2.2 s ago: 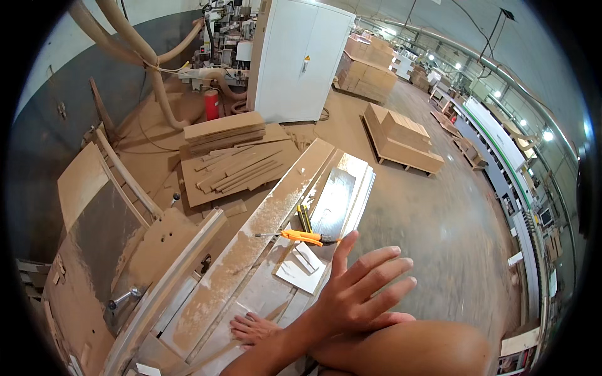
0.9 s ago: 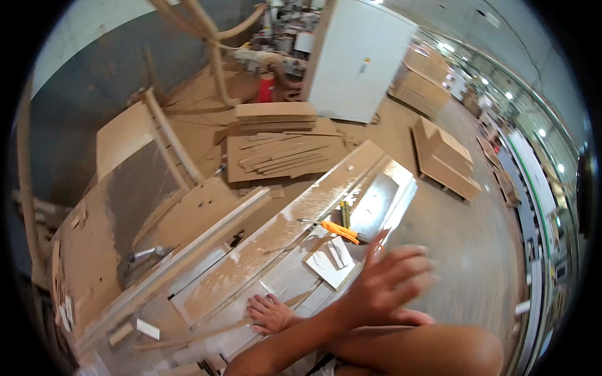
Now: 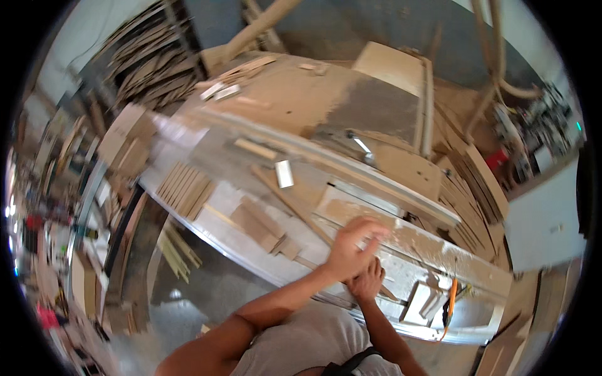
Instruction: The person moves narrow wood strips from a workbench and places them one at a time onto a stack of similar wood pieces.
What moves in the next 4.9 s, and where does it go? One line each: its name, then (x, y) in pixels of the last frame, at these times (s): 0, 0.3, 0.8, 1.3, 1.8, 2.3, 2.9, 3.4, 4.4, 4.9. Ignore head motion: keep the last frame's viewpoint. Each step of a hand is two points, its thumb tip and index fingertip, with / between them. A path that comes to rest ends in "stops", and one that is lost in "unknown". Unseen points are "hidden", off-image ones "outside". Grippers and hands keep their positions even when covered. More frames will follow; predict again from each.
long wooden push stick: (320, 233) (322, 229) (333, 232) (388, 234) (398, 239) (396, 242) (400, 244) (395, 229) (383, 195) (363, 174)
short narrow wood strip: (263, 218) (263, 218) (254, 207) (300, 171) (307, 167) (307, 168) (307, 164) (312, 173) (291, 163) (259, 149)
left hand: (378, 236)/(382, 232) (264, 222)/(257, 218) (266, 215)/(247, 208) (311, 175)/(295, 174) (322, 171)/(309, 161) (329, 174)/(314, 166) (327, 166)/(314, 166) (292, 200)/(287, 188) (257, 249)/(256, 238) (243, 208)/(245, 201)
right hand: (350, 270)/(364, 257) (364, 279)/(373, 267) (390, 292)/(394, 288) (436, 310)/(439, 307) (446, 315)/(447, 313) (441, 320)/(443, 316) (443, 323)/(446, 320) (451, 297)/(453, 293) (449, 235)/(454, 233) (437, 199)/(443, 196)

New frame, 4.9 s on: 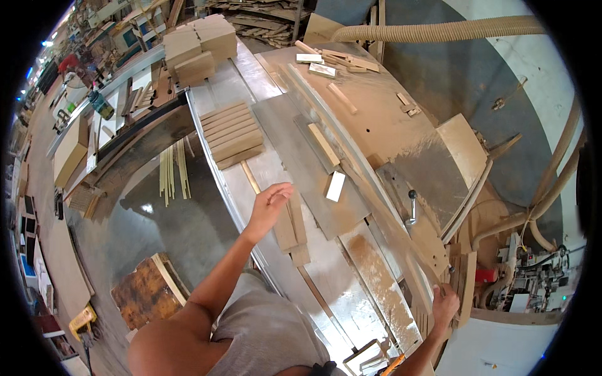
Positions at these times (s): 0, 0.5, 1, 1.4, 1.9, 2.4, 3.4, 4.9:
long wooden push stick: (395, 226) (358, 162) (363, 184) (412, 211) (398, 263) (394, 289) (391, 247) (380, 203)
short narrow wood strip: (331, 146) (296, 93) (294, 110) (331, 135) (352, 177) (346, 180) (347, 172) (291, 106)
left hand: (287, 194)/(291, 186) (295, 117)/(291, 115) (289, 95)/(284, 96) (319, 131)/(325, 125) (354, 199)/(360, 194) (368, 197)/(355, 185) (282, 195)/(284, 182) (289, 90)/(283, 87)
right hand: (438, 288)/(443, 288) (410, 224)/(417, 222) (416, 276)/(425, 274) (409, 316)/(409, 320) (389, 356)/(390, 358) (393, 372)/(396, 372) (417, 324)/(422, 324) (407, 282)/(410, 287)

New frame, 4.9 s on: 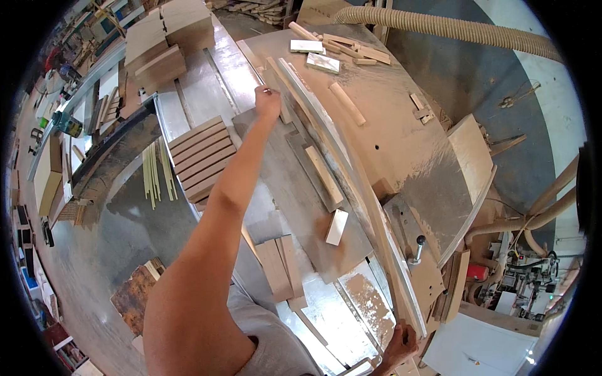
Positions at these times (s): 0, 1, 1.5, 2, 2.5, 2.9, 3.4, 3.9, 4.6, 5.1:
long wooden push stick: (384, 240) (355, 266) (344, 286) (346, 289) (347, 298) (376, 306) (384, 324) (385, 322) (373, 335) (363, 336)
short narrow wood strip: (282, 108) (237, 226) (230, 187) (228, 189) (224, 196) stops
short narrow wood strip: (293, 265) (293, 265) (293, 265) (293, 265) (293, 265) (296, 263) (357, 229) (356, 227) (367, 233) (357, 216)
left hand: (280, 91)/(273, 86) (248, 222)/(246, 216) (240, 184)/(242, 175) (238, 186)/(238, 178) (273, 253)/(261, 247) (308, 244)/(306, 236) (356, 225)/(347, 215) (360, 244)/(354, 222) (375, 236)/(367, 229) (363, 214)/(351, 199)
right hand: (401, 328)/(403, 331) (368, 352)/(372, 354) (360, 358)/(365, 359) (358, 359)/(361, 362) (355, 362)/(358, 362) (367, 368)/(368, 369) outside outside outside outside

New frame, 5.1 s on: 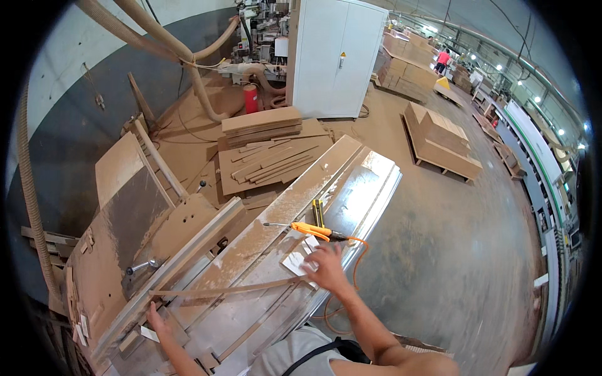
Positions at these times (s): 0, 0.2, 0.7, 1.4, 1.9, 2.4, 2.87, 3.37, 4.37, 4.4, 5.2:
left hand: (151, 302)/(151, 307) (154, 301)/(151, 307) (158, 298)/(153, 305) (156, 301)/(152, 309) (158, 300)/(150, 307) (158, 300)/(151, 308) (159, 299)/(152, 305) (159, 300)/(151, 307) (164, 298)/(158, 298) (163, 299)/(157, 300) (166, 290)/(155, 305)
right hand: (304, 266)/(306, 259) (382, 224)/(377, 216) (324, 329)/(324, 333) unknown

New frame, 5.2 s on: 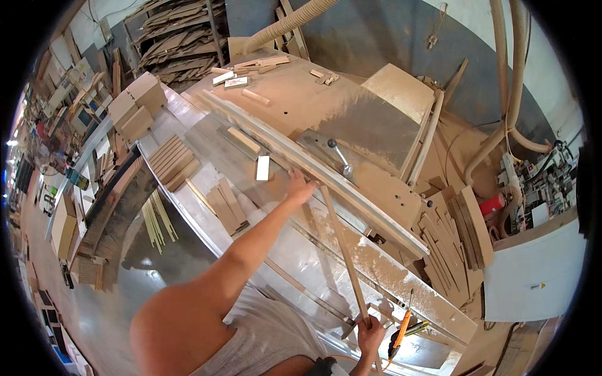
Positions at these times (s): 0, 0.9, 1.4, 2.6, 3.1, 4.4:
long wooden push stick: (350, 265) (341, 294) (349, 251) (310, 170) (269, 135) (327, 223)
short narrow wood strip: (288, 168) (291, 166) (277, 161) (255, 140) (223, 120) (290, 168)
left hand: (317, 182)/(294, 168) (307, 170)/(293, 169) (285, 168)/(276, 162) (219, 155)/(222, 154) (226, 122)/(218, 123) (284, 165)/(289, 162)
right hand: (361, 320)/(366, 320) (349, 363)/(353, 354) (389, 301)/(393, 299) (375, 212)/(383, 208) (324, 165)/(329, 157) (351, 314)/(350, 321)

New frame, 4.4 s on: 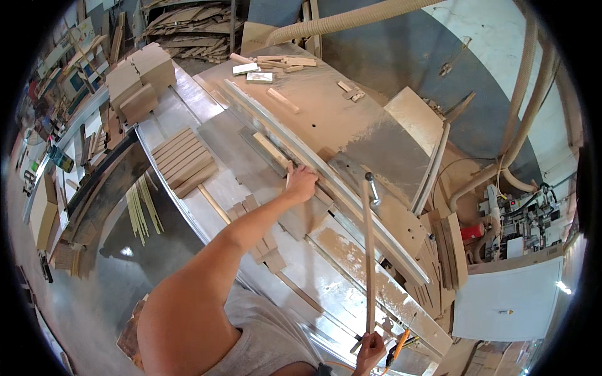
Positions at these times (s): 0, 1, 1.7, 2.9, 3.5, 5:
long wooden push stick: (371, 263) (368, 263) (361, 225) (339, 223) (346, 226) (315, 276)
short narrow wood strip: (315, 189) (314, 186) (290, 159) (237, 118) (240, 149) (198, 180)
short narrow wood strip: (254, 207) (254, 207) (254, 207) (254, 207) (254, 207) (248, 221)
left hand: (310, 185)/(315, 182) (313, 201)/(309, 188) (248, 209)/(251, 199) (238, 115)/(226, 115) (239, 154)/(233, 150) (264, 227)/(241, 215)
right hand: (368, 334)/(366, 340) (392, 316)/(396, 316) (396, 269)/(403, 264) (353, 287)/(356, 295) (350, 294)/(353, 307) (331, 341)/(336, 334)

